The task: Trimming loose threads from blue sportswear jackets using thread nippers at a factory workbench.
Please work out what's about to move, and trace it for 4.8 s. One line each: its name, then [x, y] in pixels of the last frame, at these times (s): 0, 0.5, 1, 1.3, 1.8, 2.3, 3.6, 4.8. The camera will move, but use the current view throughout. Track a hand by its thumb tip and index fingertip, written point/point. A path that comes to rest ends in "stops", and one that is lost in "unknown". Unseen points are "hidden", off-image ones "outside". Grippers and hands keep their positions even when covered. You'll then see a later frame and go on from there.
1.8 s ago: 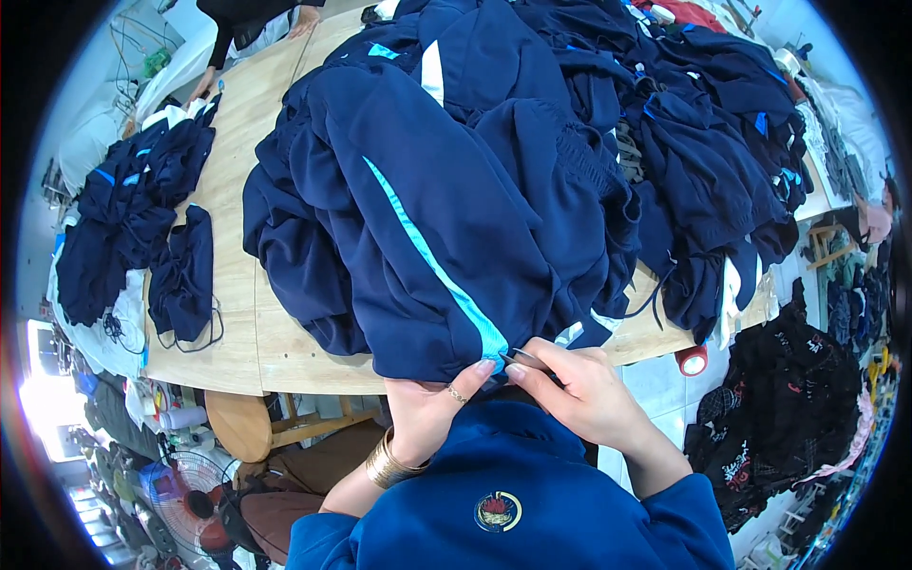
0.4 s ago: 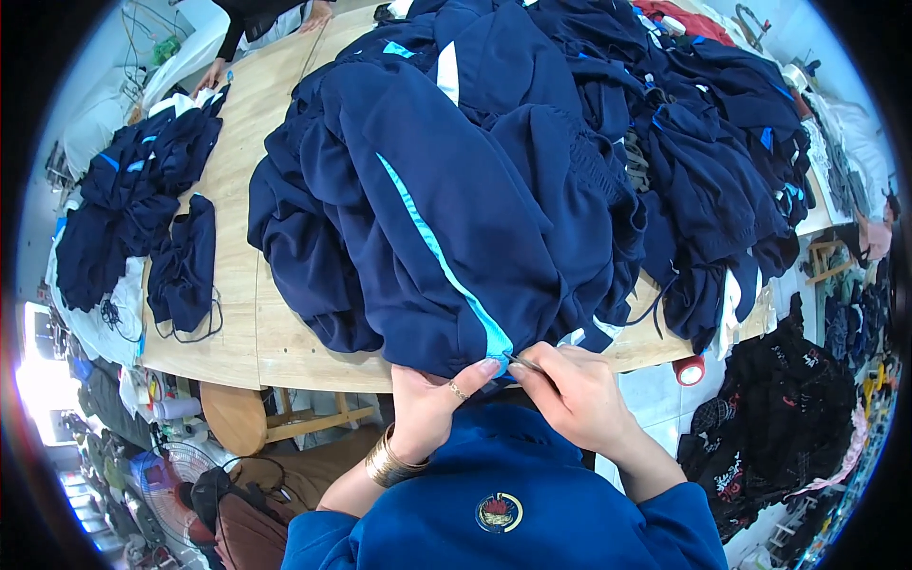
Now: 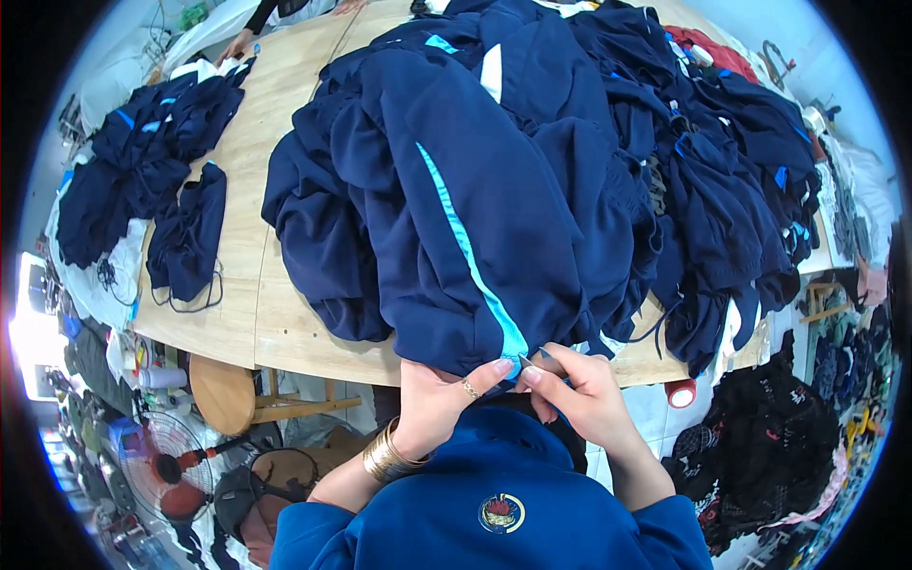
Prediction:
navy sportswear garment with light blue stripe: [477, 225] [477, 224] [477, 228] [479, 227] [475, 230] [480, 233] [503, 233] [474, 233]
thread nippers with blue handle: [547, 365] [547, 369] [546, 393] [551, 391] [591, 366] [568, 391] [486, 392] [582, 390]
left hand: [504, 369]/[471, 312] [502, 368]/[470, 308] [507, 365]/[482, 322] [514, 367]/[494, 324] [499, 369]/[456, 313] [512, 378]/[483, 329] [462, 356]/[455, 322] [452, 357]/[450, 320]
right hand: [529, 376]/[529, 390] [526, 375]/[534, 380] [528, 354]/[523, 387] [539, 350]/[535, 392] [545, 375]/[548, 350] [553, 367]/[553, 361] [488, 394]/[496, 384] [534, 368]/[535, 351]

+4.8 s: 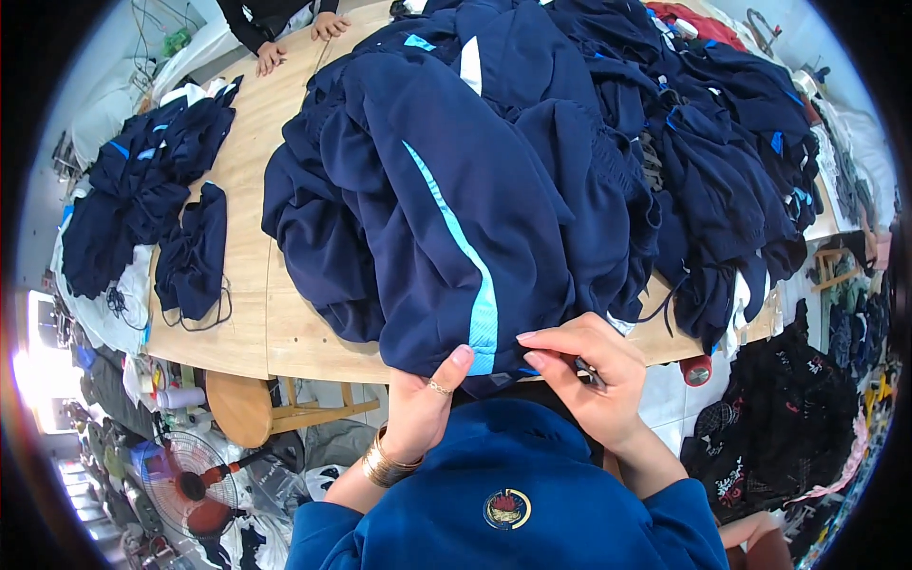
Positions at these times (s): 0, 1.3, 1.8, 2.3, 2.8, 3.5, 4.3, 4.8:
thread nippers with blue handle: [586, 373] [552, 370] [550, 362] stops
left hand: [455, 349]/[451, 313] [500, 355]/[482, 319] [504, 354]/[497, 329] [506, 356]/[499, 329] [508, 353]/[499, 325] [508, 348]/[500, 327] [509, 351]/[497, 320] [504, 355]/[492, 313]
right hand: [536, 355]/[535, 336] [540, 373]/[533, 371] [538, 367]/[528, 370] stops

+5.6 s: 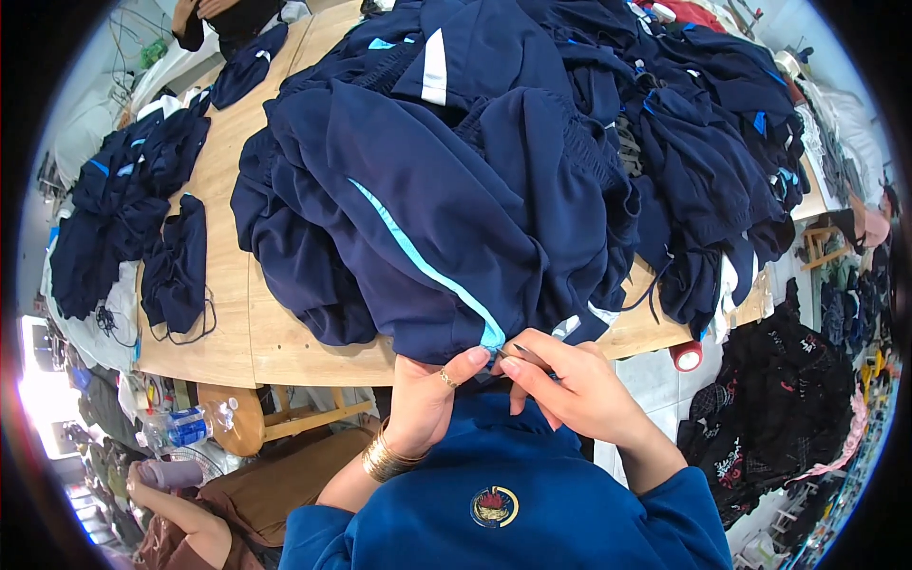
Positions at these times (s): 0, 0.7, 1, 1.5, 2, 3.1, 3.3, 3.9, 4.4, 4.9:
navy sportswear garment with light blue stripe: [436, 235] [436, 236] [436, 235] [433, 227] [414, 207] [439, 225] [445, 228] [448, 228] [456, 231] [448, 237]
thread nippers with blue handle: [526, 356] [525, 351] [523, 353] [565, 347] [572, 328] [539, 310] [571, 338] [548, 369] [586, 340] [525, 374]
left hand: [479, 354]/[465, 313] [482, 348]/[468, 312] [481, 345]/[472, 315] [497, 344]/[491, 314] [500, 335]/[491, 303] [476, 331]/[479, 313] [488, 336]/[492, 315] [471, 332]/[478, 340] [480, 350]/[483, 331] [474, 366]/[468, 346]
right hand: [513, 366]/[503, 365] [512, 360]/[506, 358] [509, 363]/[503, 355] [542, 346]/[546, 326] [534, 308]/[536, 307] [509, 331]/[515, 328] [534, 337]/[544, 338] [529, 369]/[530, 359] [569, 340]/[559, 317] [512, 389]/[509, 387]

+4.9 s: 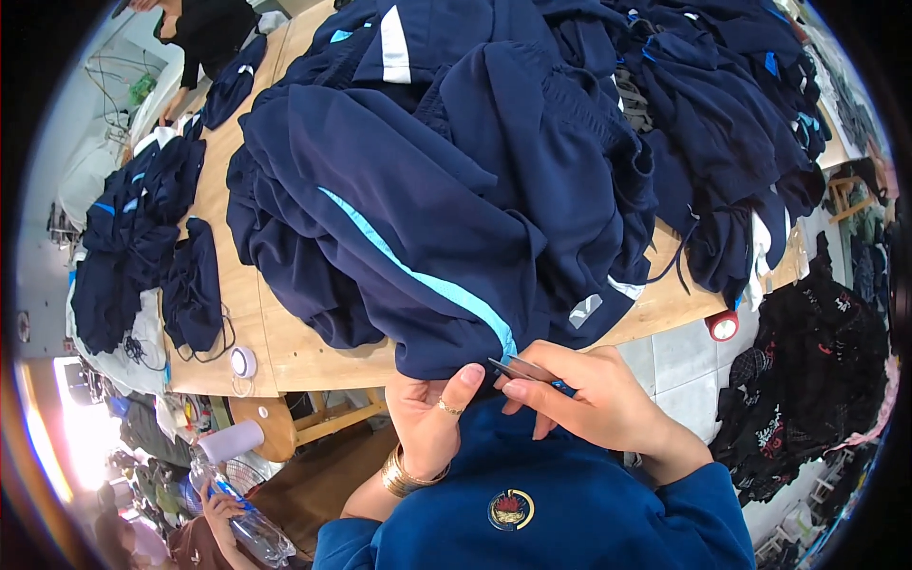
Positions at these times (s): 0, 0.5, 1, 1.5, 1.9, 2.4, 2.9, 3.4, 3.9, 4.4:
navy sportswear garment with light blue stripe: [428, 228] [426, 228] [426, 229] [427, 229] [427, 230] [427, 231] [427, 229] [425, 227] [427, 227] [411, 209]
thread nippers with blue handle: [530, 375] [534, 376] [534, 380] [539, 373] [540, 377] [540, 375] [537, 369] [540, 389] [545, 386] [536, 373]
left hand: [471, 369]/[464, 348] [456, 370]/[466, 340] [458, 375]/[464, 343] [456, 370]/[468, 340] [451, 370]/[462, 343] [457, 370]/[467, 344] [460, 366]/[470, 342] [459, 366]/[469, 345] [469, 366]/[475, 345] [481, 359]/[492, 350]
right hand: [514, 393]/[514, 389] [518, 391]/[519, 390] [519, 395]/[519, 395] [525, 387]/[522, 390] [525, 389]/[514, 384] [524, 391]/[517, 383] [519, 382]/[514, 381] [527, 368]/[504, 389] [527, 370]/[513, 392] [521, 359]/[512, 375]

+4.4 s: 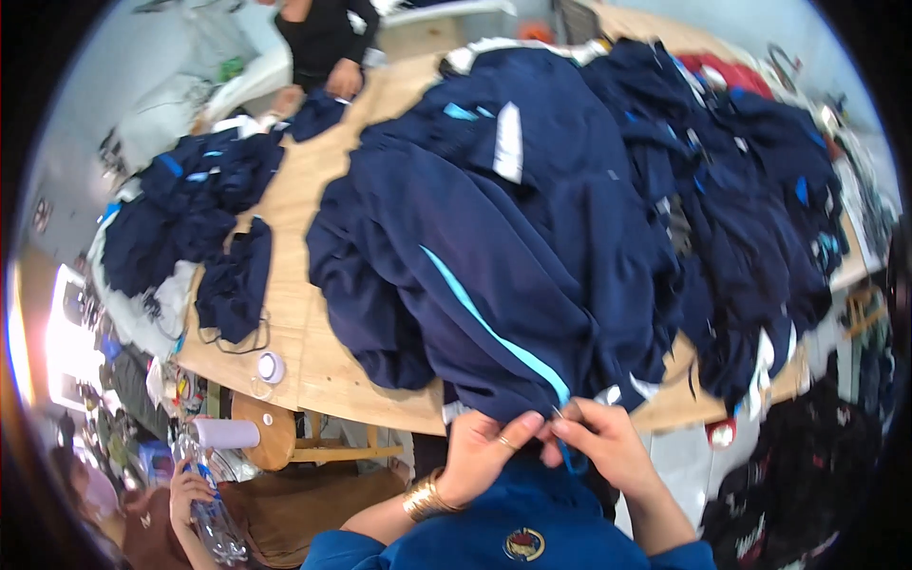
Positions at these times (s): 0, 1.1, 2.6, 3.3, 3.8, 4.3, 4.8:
navy sportswear garment with light blue stripe: [499, 285] [485, 299] [496, 305] stops
thread nippers with blue handle: [567, 435] [593, 435] [545, 441] [550, 441] stops
left hand: [527, 416]/[536, 411] [493, 401]/[503, 390] [510, 428]/[493, 382] [514, 427]/[499, 386] [514, 428]/[508, 391] stops
right hand: [558, 422]/[546, 434] [589, 390]/[582, 404] [524, 446]/[530, 459] stops

